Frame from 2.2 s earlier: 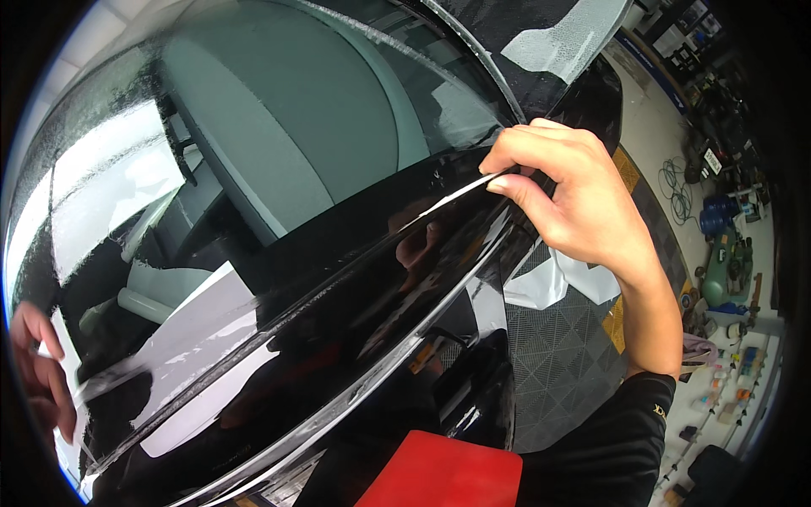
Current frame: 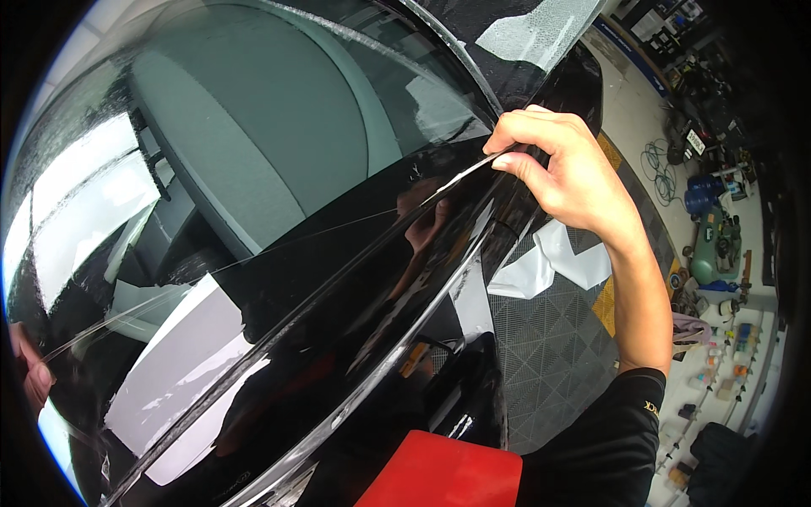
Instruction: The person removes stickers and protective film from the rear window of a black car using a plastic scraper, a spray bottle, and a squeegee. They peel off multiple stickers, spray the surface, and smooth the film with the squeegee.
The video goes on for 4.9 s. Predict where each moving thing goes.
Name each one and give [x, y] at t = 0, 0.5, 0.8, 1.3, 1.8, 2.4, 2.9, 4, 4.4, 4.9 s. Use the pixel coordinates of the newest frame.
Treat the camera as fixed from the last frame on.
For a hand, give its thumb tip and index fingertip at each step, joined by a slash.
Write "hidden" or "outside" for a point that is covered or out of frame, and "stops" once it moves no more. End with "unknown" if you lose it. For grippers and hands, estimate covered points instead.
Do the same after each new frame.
slim metal utility knife: [476, 166] [482, 164] [483, 159] [476, 146] [460, 155] [457, 172] [461, 172] [464, 161] [171, 346] hidden
thin strip of clear film: hidden hidden hidden [66, 351] [128, 260] [132, 307] [133, 321] [65, 392] [79, 449] [79, 457]
right hand: [497, 160]/[504, 151] [501, 159]/[507, 148] [502, 153]/[506, 144] [495, 143]/[496, 134] [479, 152]/[481, 144] [479, 166]/[482, 159] [483, 168]/[481, 157] [464, 147]/[469, 156] [224, 380]/[224, 356] unknown

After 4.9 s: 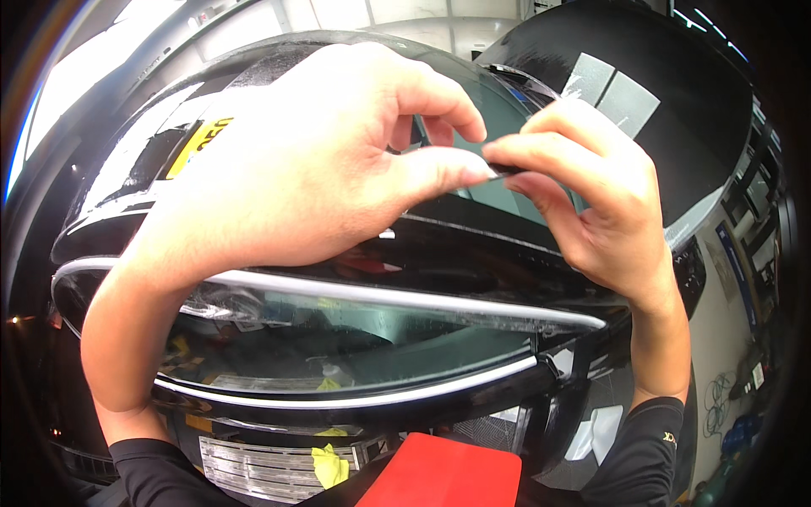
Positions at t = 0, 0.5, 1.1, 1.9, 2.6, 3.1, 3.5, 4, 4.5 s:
slim metal utility knife: [499, 170] [533, 170] [521, 190] [451, 51] [311, 129] [321, 148] [314, 185] [342, 200] [340, 209]
thin strip of clear film: [380, 179] [371, 179] [402, 195] [379, 161] [352, 124] [349, 138] [347, 148] stops
left hand: [433, 160]/[437, 144] [315, 165]/[360, 136] [374, 188]/[396, 175] [436, 88]/[423, 67] [316, 138]/[307, 124] [331, 178]/[324, 130] [308, 202]/[295, 173] [342, 220]/[326, 197] [335, 222]/[327, 196]
right hand: [536, 181]/[514, 154] [553, 179]/[547, 167] [552, 194]/[532, 166] [481, 73]/[461, 59] [401, 170]/[390, 136] [376, 175]/[382, 156] [416, 194]/[397, 196] [417, 197]/[416, 192] [419, 196]/[415, 190]

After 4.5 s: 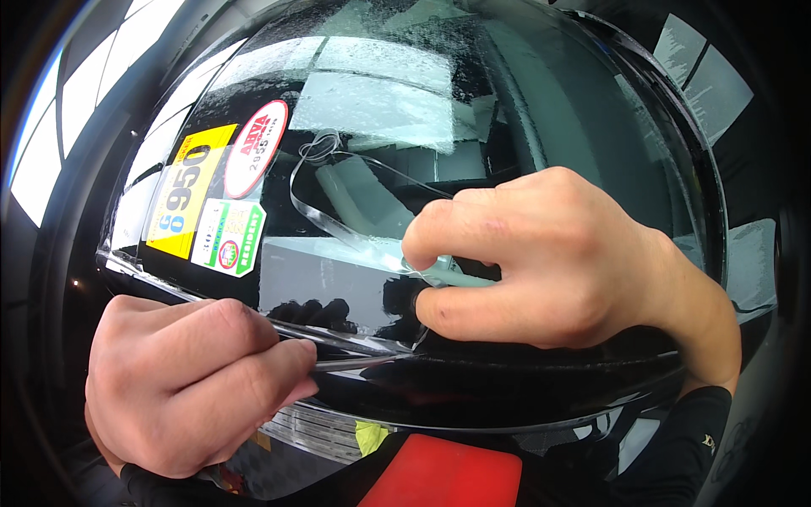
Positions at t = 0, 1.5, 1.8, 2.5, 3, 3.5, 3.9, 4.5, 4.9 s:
slim metal utility knife: [323, 365] [342, 358] [330, 354] [287, 341] [272, 330] [259, 324] [248, 319] [223, 311] [208, 304]
thin strip of clear film: [342, 233] [346, 236] [348, 237] [380, 246] [394, 249] [398, 239] [403, 230] [420, 219] [450, 209]
left hand: [317, 385]/[299, 351] [313, 372]/[307, 349] [306, 365]/[297, 342] [266, 350]/[260, 333] [251, 338]/[247, 325] [244, 332]/[237, 317] [234, 325]/[227, 311] [214, 318]/[207, 302] [198, 312]/[192, 295]
right hand: [469, 294]/[462, 292] [467, 293]/[466, 293] [477, 290]/[477, 292] [496, 254]/[478, 261] [522, 248]/[484, 254] [531, 246]/[490, 250] [537, 244]/[497, 242] [542, 217]/[512, 224] [548, 212]/[521, 216]

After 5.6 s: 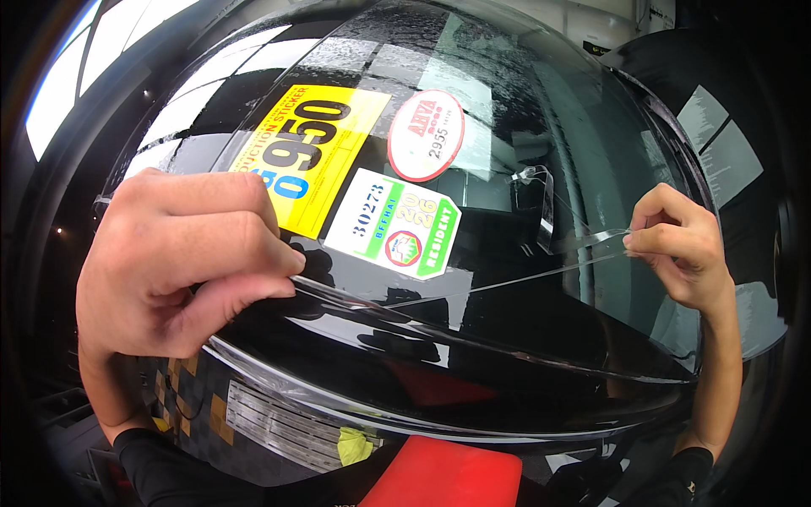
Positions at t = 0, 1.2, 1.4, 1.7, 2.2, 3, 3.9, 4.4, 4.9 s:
slim metal utility knife: [304, 285] [249, 258] [245, 255] [230, 247] [212, 239] [184, 229] [163, 222] stops
thin strip of clear film: [596, 238] [622, 230] [628, 229] [633, 229] [637, 225] [653, 220] [661, 213] [666, 212] [667, 211]
left hand: [286, 292]/[275, 270] [236, 267]/[229, 244] [233, 266]/[226, 243] [220, 258]/[212, 235] [201, 247]/[188, 228] [172, 237]/[164, 222] [153, 233]/[145, 218] stops
right hand: [637, 248]/[634, 245] [658, 237]/[654, 234] [663, 239]/[659, 235] [669, 237]/[665, 233] [675, 229]/[672, 226] [690, 225]/[687, 220] [700, 216]/[704, 214] stops

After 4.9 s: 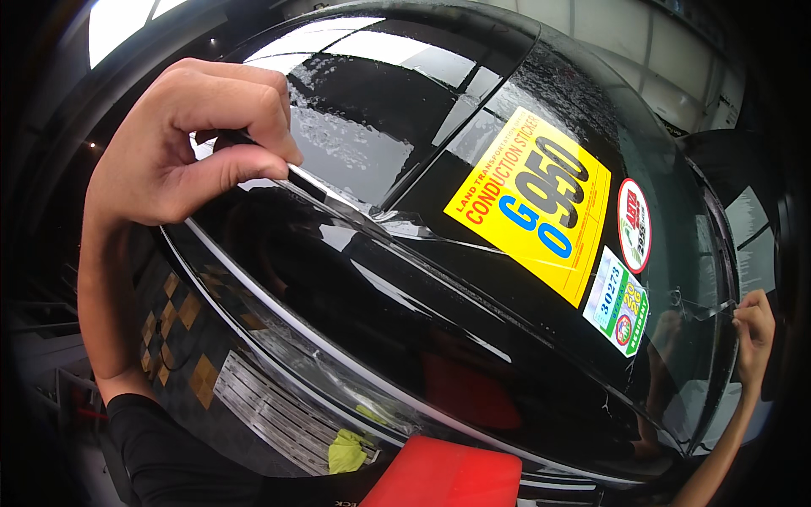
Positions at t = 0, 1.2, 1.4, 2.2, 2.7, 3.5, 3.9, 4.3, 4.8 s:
slim metal utility knife: [299, 176] [270, 170] [261, 163] outside [777, 264] hidden outside outside outside
left hand: [282, 188]/[264, 163] [256, 176]/[235, 161] [247, 162]/[233, 155] [501, 67]/[496, 13] unknown
right hand: [738, 322]/[741, 320] [742, 323]/[744, 321] [738, 318]/[739, 315] outside/[435, 30] unknown

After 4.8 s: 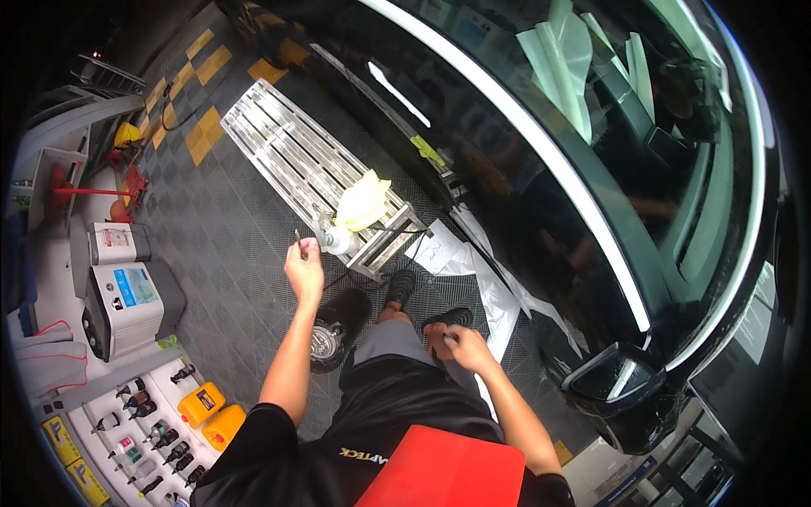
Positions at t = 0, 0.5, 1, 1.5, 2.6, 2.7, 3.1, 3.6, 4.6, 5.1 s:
slim metal utility knife: [300, 246] hidden hidden hidden [608, 425] [619, 422] [665, 407] [674, 386] [683, 386] [682, 403]
black and yellow spray wand with hose: [385, 236] [383, 229] [345, 207] [398, 247] hidden hidden hidden hidden hidden hidden
left hand: [315, 243]/[312, 244] [327, 335]/[330, 336] [309, 318]/[315, 318] [437, 327]/[441, 312] [610, 435]/[619, 422] [618, 432]/[627, 417] [671, 412]/[680, 391] [686, 391]/[695, 364] [688, 387]/[701, 361] [685, 402]/[701, 379]
right hand: [449, 340]/[449, 331] [378, 237]/[376, 226] [366, 220]/[364, 206] [405, 307]/[417, 276] unknown

